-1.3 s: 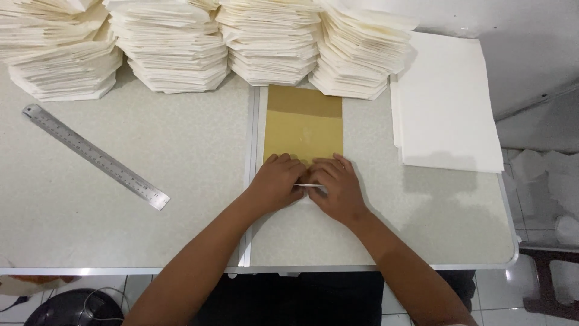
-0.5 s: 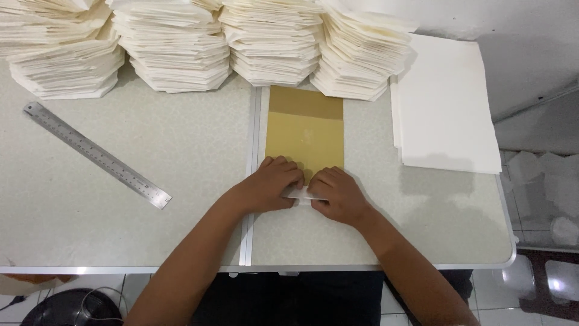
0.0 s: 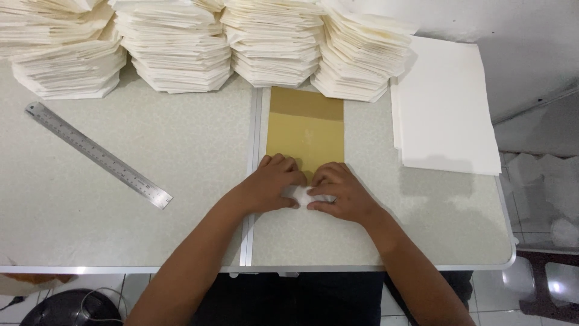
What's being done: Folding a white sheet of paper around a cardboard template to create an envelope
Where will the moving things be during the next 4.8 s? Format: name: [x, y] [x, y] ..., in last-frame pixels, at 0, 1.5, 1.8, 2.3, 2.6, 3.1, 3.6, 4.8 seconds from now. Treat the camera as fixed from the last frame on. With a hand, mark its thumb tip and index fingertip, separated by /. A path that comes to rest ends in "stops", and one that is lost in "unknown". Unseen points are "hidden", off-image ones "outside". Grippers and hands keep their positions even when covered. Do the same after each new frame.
tan cardboard template: [306, 138] [321, 163] [336, 162] [345, 130] [344, 127] [353, 126] [337, 131] [309, 143]
folded white paper envelope: [305, 196] [315, 216] [309, 212] [285, 143] [280, 137] [239, 113] [306, 189] [307, 205]
left hand: [298, 207]/[302, 190] [302, 225]/[321, 183] [295, 216]/[307, 148] [282, 148]/[279, 152] [273, 141]/[276, 147] [181, 115]/[193, 113] [265, 147]/[268, 144] [279, 151]/[272, 138]
right hand: [307, 205]/[309, 196] [333, 154]/[356, 120] [352, 140]/[375, 132] [388, 124]/[399, 138] [390, 124]/[398, 139] [397, 123]/[406, 139] [346, 141]/[360, 148] [311, 178]/[326, 150]

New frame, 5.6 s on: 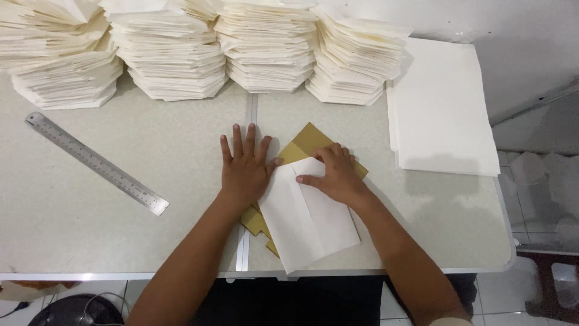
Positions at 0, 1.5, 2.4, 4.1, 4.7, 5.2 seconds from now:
folded white paper envelope: [306, 214] [311, 199] [323, 128] hidden hidden hidden
left hand: [279, 157]/[268, 140] [290, 161]/[289, 170] [266, 135]/[262, 143] [256, 120]/[287, 152] [245, 115]/[289, 150] [248, 115]/[288, 149]
right hand: [300, 179]/[314, 160] [332, 143]/[329, 152] [387, 127]/[380, 133] outside [351, 35]/[352, 23] [432, 42]/[408, 36]

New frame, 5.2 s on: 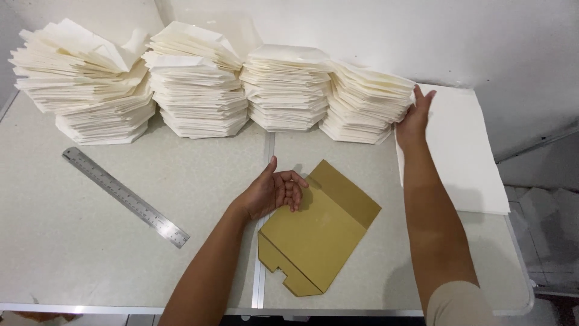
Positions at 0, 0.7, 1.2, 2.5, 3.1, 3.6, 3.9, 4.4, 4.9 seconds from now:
left hand: [270, 154]/[306, 186] [274, 156]/[307, 188] [276, 157]/[306, 189] [293, 170]/[308, 193] stops
right hand: [438, 91]/[414, 83] [432, 85]/[403, 79] [437, 90]/[412, 91] [459, 180]/[504, 167] [459, 181]/[504, 173] [458, 180]/[500, 169] [459, 179]/[501, 166] [461, 180]/[507, 167] [460, 180]/[503, 165]

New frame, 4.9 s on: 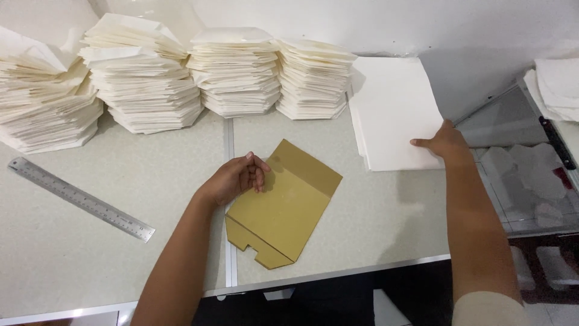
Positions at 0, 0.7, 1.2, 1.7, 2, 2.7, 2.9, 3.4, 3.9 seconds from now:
right hand: [411, 141]/[447, 122] [445, 139]/[449, 143] [448, 146]/[448, 160] [444, 150]/[445, 151] [452, 155]/[453, 159] [446, 123]/[442, 126] [442, 125]/[440, 126] [437, 130]/[449, 131] [443, 147]/[446, 140]

